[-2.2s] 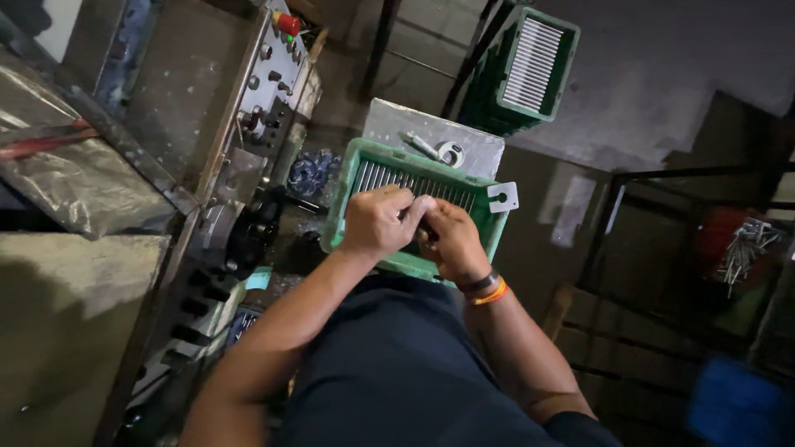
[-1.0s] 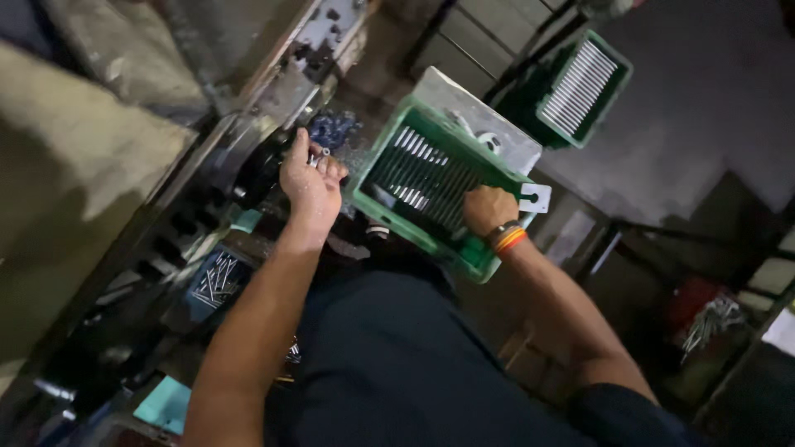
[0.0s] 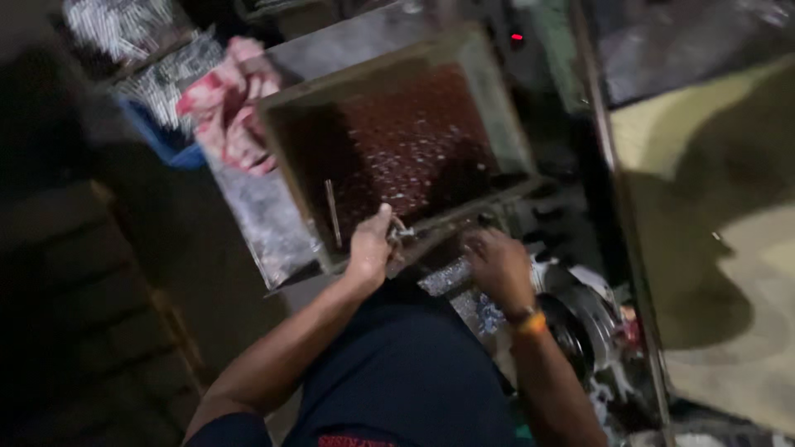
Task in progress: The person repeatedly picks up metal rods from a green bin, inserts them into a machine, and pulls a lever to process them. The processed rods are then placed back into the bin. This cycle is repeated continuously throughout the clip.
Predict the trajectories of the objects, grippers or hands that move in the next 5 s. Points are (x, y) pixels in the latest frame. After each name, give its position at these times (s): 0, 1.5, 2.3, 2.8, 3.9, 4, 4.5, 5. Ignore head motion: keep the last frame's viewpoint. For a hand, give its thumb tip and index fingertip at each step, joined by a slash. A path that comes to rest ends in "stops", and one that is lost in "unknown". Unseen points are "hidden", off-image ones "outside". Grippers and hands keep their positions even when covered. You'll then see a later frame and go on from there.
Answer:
thin metal rod: (333, 214) (505, 296) (559, 385) outside outside outside outside outside
small metal clamp: (399, 231) (511, 279) hidden hidden hidden hidden outside outside
small metal clamp: hidden hidden hidden hidden outside outside (792, 107) (791, 106)
left hand: (384, 208)/(397, 232) (508, 263)/(512, 287) (577, 404)/(550, 389) outside outside outside outside outside
right hand: (465, 250)/(462, 244) (482, 316)/(480, 314) (572, 393)/(557, 402) outside outside outside outside outside

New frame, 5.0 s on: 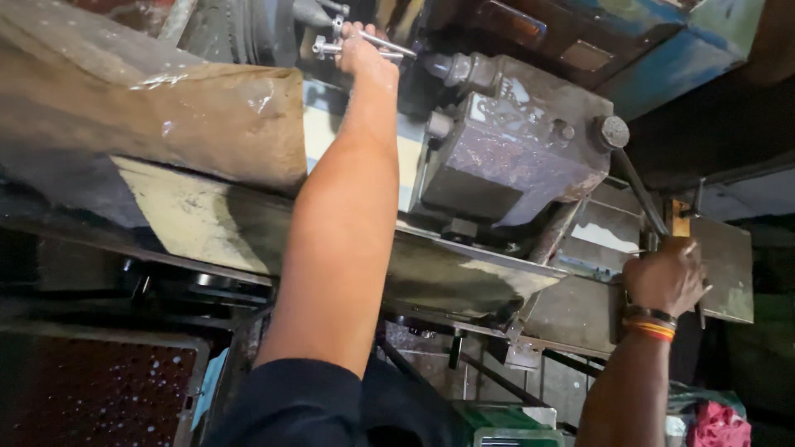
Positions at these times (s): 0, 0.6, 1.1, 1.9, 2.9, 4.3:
steel machine lever: (640, 192) (663, 209) (663, 209) hidden hidden hidden
thin metal rod: (368, 52) (313, 40) (486, 117) outside outside outside
small metal clamp: (322, 47) (283, 31) (409, 61) outside hidden outside
left hand: (344, 26)/(350, 25) (331, 48)/(328, 55) (536, 19)/(531, 25) outside outside outside
right hand: (657, 259)/(686, 247) (539, 381)/(543, 373) (495, 393)/(499, 373) outside outside outside

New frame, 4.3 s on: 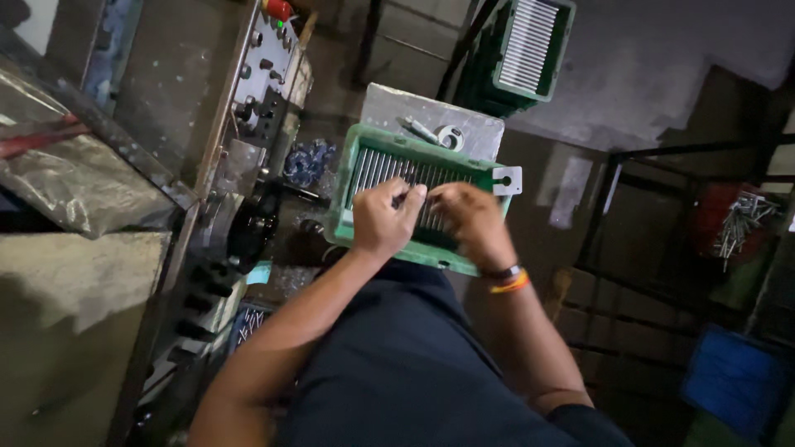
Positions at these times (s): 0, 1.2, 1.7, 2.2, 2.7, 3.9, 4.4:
thin metal rod: (420, 196) (394, 205) hidden hidden hidden hidden hidden
small metal clamp: (399, 199) (366, 187) (394, 171) (322, 232) hidden hidden hidden
left hand: (422, 188)/(406, 201) (341, 159)/(361, 178) (401, 188)/(397, 177) (336, 228)/(325, 219) outside/(297, 445) (535, 397)/(534, 389) (554, 413)/(548, 405)
right hand: (447, 193)/(435, 198) (419, 213)/(416, 208) (447, 207)/(444, 204) (428, 176)/(433, 179) (301, 226)/(303, 211) (293, 424)/(297, 416) outside

